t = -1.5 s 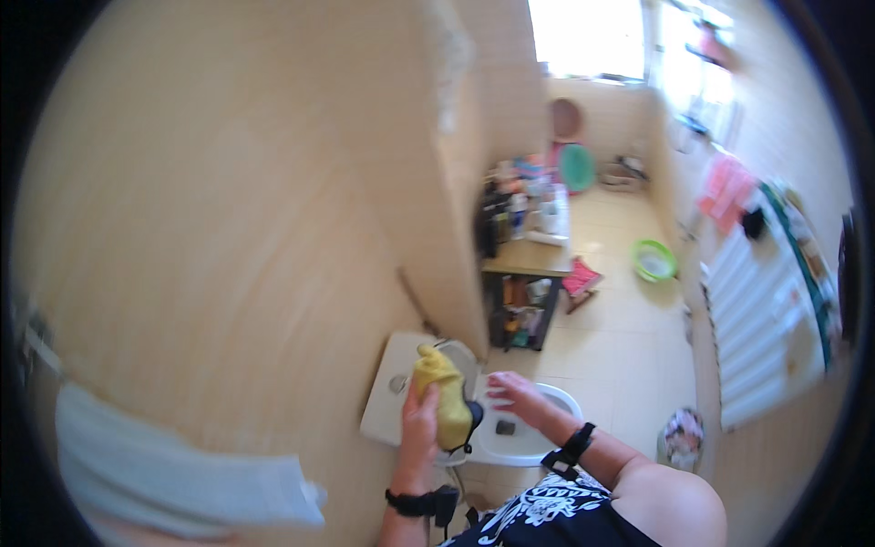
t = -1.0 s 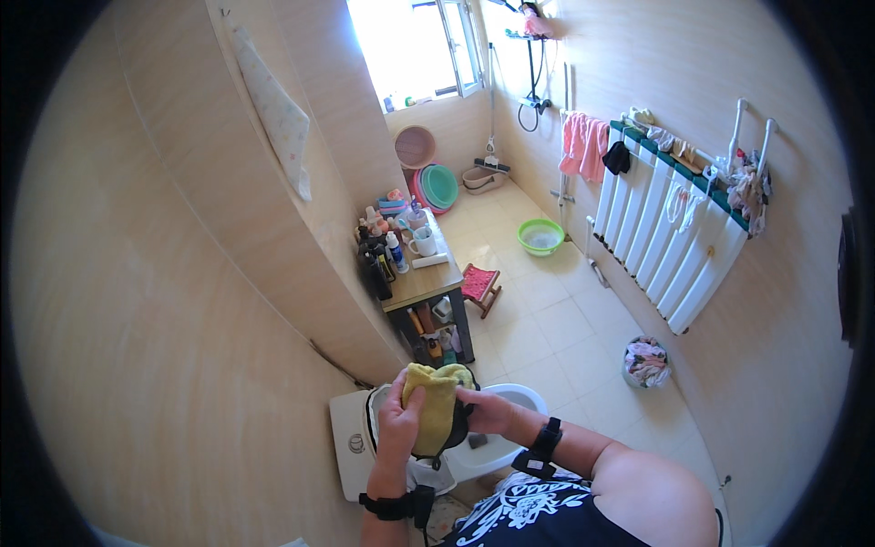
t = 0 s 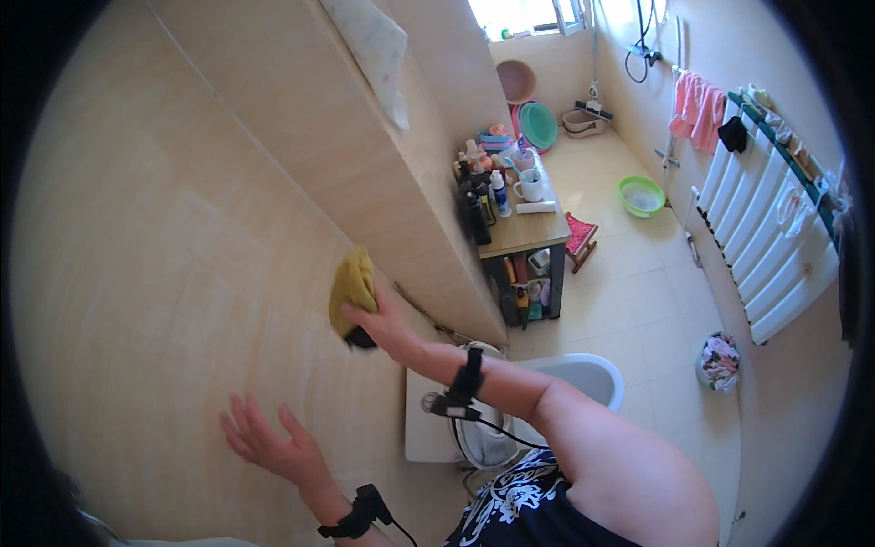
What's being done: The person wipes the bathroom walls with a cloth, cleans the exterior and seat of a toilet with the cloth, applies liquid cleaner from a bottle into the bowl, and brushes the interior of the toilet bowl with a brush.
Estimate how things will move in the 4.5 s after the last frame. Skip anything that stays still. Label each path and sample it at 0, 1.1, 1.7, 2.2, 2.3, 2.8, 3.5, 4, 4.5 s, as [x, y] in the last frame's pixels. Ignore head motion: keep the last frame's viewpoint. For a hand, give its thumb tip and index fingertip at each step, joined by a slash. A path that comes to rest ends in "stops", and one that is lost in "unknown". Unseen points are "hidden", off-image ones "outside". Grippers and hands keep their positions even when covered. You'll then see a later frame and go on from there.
yellow cleaning cloth with black trim: [353, 295] [236, 317] [231, 322] [226, 268] [212, 301] [164, 312] [128, 264] [78, 309] [53, 301]
left hand: [277, 405]/[248, 394] [268, 405]/[250, 388] [260, 404]/[238, 387] [269, 375]/[255, 358] [271, 377]/[257, 360] [267, 382]/[254, 365] [217, 351]/[183, 338] [223, 349]/[191, 332] [228, 348]/[192, 331]
right hand: [343, 303]/[350, 281] [249, 356]/[226, 327] [249, 358]/[223, 334] [236, 305]/[216, 274] [235, 322]/[204, 302] [188, 344]/[155, 330] [155, 289]/[119, 270] [100, 321]/[67, 306] [74, 327]/[45, 308]

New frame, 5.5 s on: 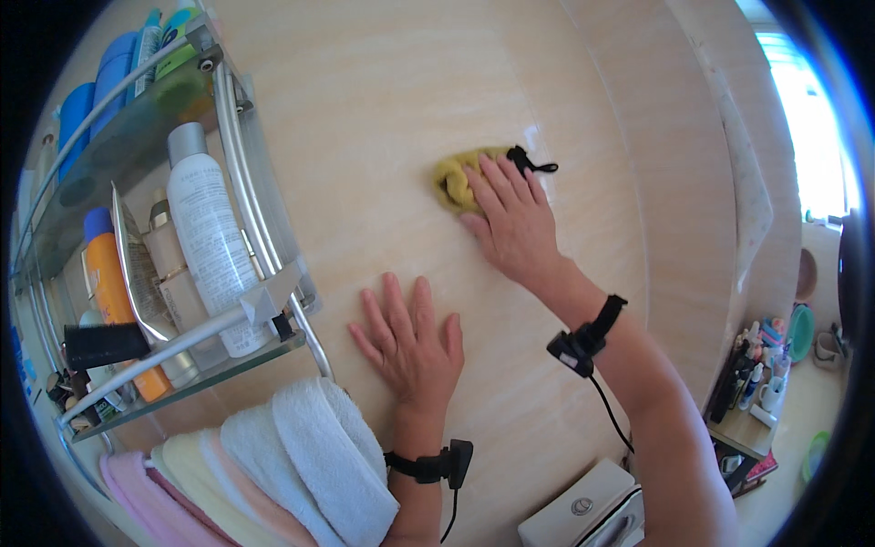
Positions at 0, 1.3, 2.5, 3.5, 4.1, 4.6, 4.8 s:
yellow cleaning cloth with black trim: [479, 178] [329, 143] [487, 384] [579, 325] [620, 266] [553, 427] [606, 363]
left hand: [451, 315]/[418, 279] [468, 320]/[449, 284] [437, 389]/[417, 365] [453, 384]/[434, 361] [461, 388]/[440, 362] [478, 388]/[461, 362] [504, 418]/[503, 394]
right hand: [468, 211]/[472, 167] [322, 181]/[305, 142] [497, 392]/[483, 378] [564, 343]/[581, 322] [613, 283]/[627, 265] [550, 432]/[571, 417] [593, 376]/[611, 361]

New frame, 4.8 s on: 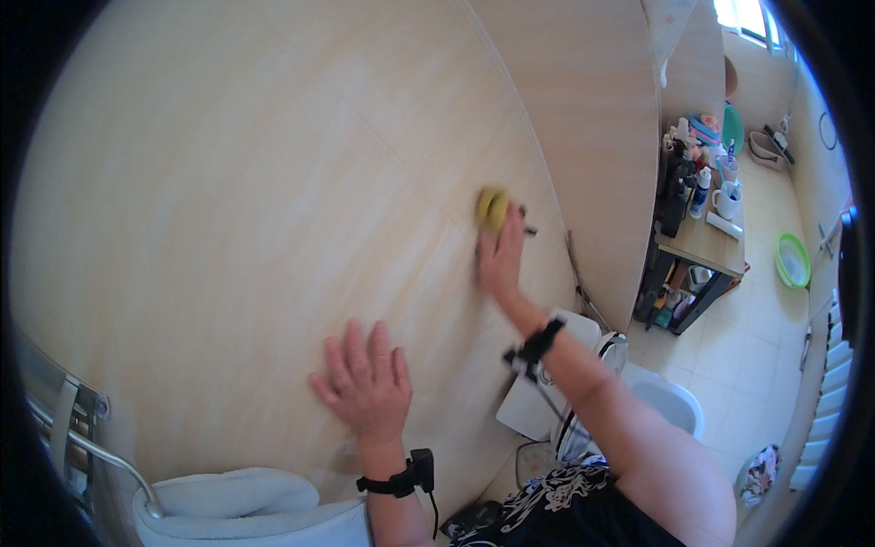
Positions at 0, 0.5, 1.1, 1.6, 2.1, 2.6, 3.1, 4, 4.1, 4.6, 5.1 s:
yellow cleaning cloth with black trim: [495, 209] [520, 265] [547, 258] [504, 362] [560, 247] [546, 269] [572, 260] [526, 264] [553, 237] [504, 366] [502, 384]
left hand: [384, 348]/[363, 324] [389, 352]/[384, 333] [394, 355]/[386, 338] [409, 353]/[412, 335] [436, 369]/[436, 355] [434, 367]/[435, 353] [453, 366]/[449, 349] [454, 361]/[451, 345] [460, 356]/[458, 340] [483, 382]/[483, 373] [471, 435]/[470, 430]
right hand: [484, 231]/[501, 206] [508, 273]/[526, 261] [534, 259]/[542, 261] [496, 350]/[507, 349] [553, 244]/[553, 250] [538, 266]/[539, 275] [549, 266]/[558, 262] [515, 266]/[530, 260] [543, 241]/[547, 244] [499, 355]/[503, 354] [496, 371]/[504, 368]

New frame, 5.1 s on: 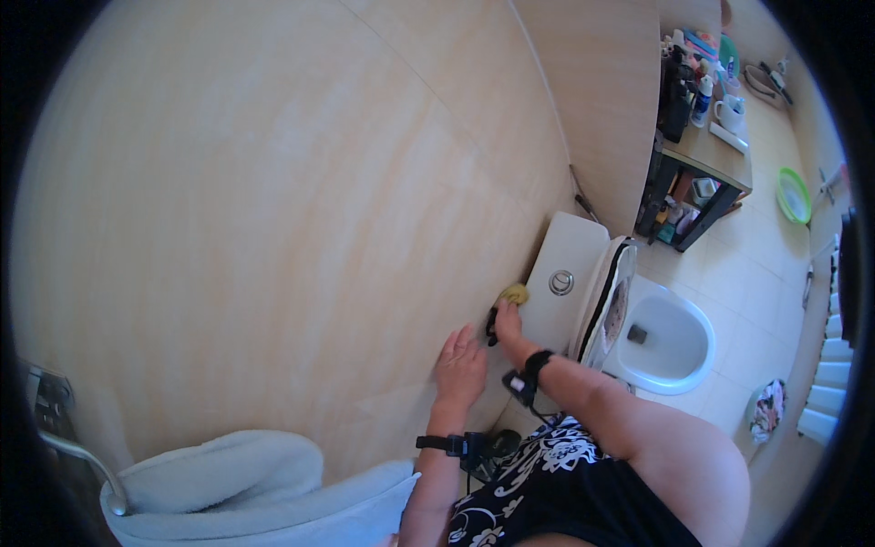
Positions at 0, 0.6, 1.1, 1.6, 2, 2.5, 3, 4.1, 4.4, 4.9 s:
yellow cleaning cloth with black trim: [510, 298] [512, 289] [452, 269] [404, 230] [378, 315] [330, 373] [277, 389] [246, 332] [270, 331] [291, 342]
left hand: [483, 356]/[481, 351] [484, 373]/[481, 360] [474, 378]/[468, 370] [462, 388]/[453, 379] [455, 384]/[446, 375] [410, 400]/[403, 394] [359, 490]/[329, 474] [331, 397]/[297, 383] [226, 391]/[197, 373] [219, 387]/[199, 371]
right hand: [503, 283]/[510, 280] [494, 289]/[503, 283] [453, 290]/[457, 269] [421, 257]/[416, 244] [401, 304]/[379, 305] [345, 357]/[317, 370] [308, 401]/[282, 414] [280, 356]/[244, 360] [294, 333]/[255, 343] [320, 338]/[280, 348]

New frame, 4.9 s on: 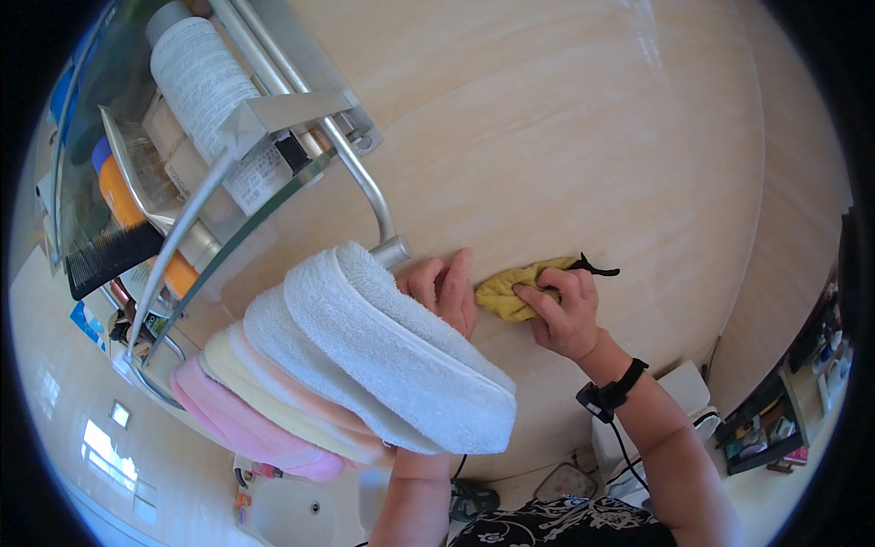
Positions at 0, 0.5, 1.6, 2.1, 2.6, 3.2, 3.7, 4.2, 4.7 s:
yellow cleaning cloth with black trim: [525, 287] [527, 288] [528, 289] [529, 289] [530, 291] [535, 290] [531, 292] [526, 280] [514, 206]
left hand: [456, 267]/[463, 245] [463, 264]/[467, 245] [462, 263]/[468, 247] [462, 264]/[468, 248] [458, 264]/[466, 247] [469, 247]/[458, 245] [460, 247]/[447, 257] [444, 252]/[433, 248] [498, 274]/[502, 269]
right hand: [539, 302]/[520, 284] [544, 302]/[522, 283] [543, 304]/[524, 284] [543, 304]/[525, 285] [542, 304]/[526, 286] [542, 306]/[526, 285] [543, 308]/[526, 288] [540, 297]/[523, 275] [545, 222]/[526, 191]

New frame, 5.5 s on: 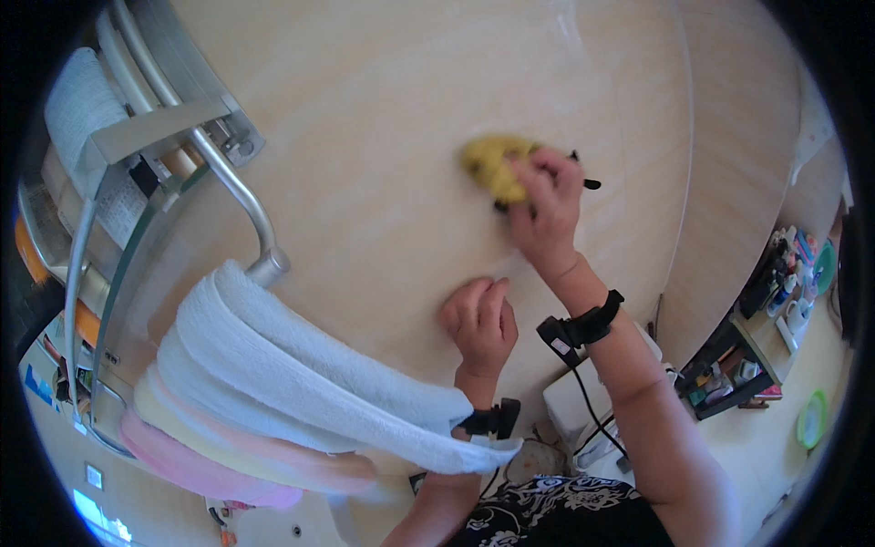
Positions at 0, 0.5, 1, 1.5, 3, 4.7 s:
yellow cleaning cloth with black trim: [510, 170] [558, 250] hidden hidden hidden [381, 432]
left hand: [498, 295]/[503, 281] [564, 444]/[574, 431] [450, 463]/[450, 456] [401, 478]/[399, 466] [433, 482]/[425, 474] [411, 469]/[405, 458]
right hand: [524, 188]/[510, 158] [562, 264]/[557, 242] [498, 379]/[508, 365] [455, 402]/[468, 390] [486, 423]/[492, 413] [391, 433]/[369, 436]

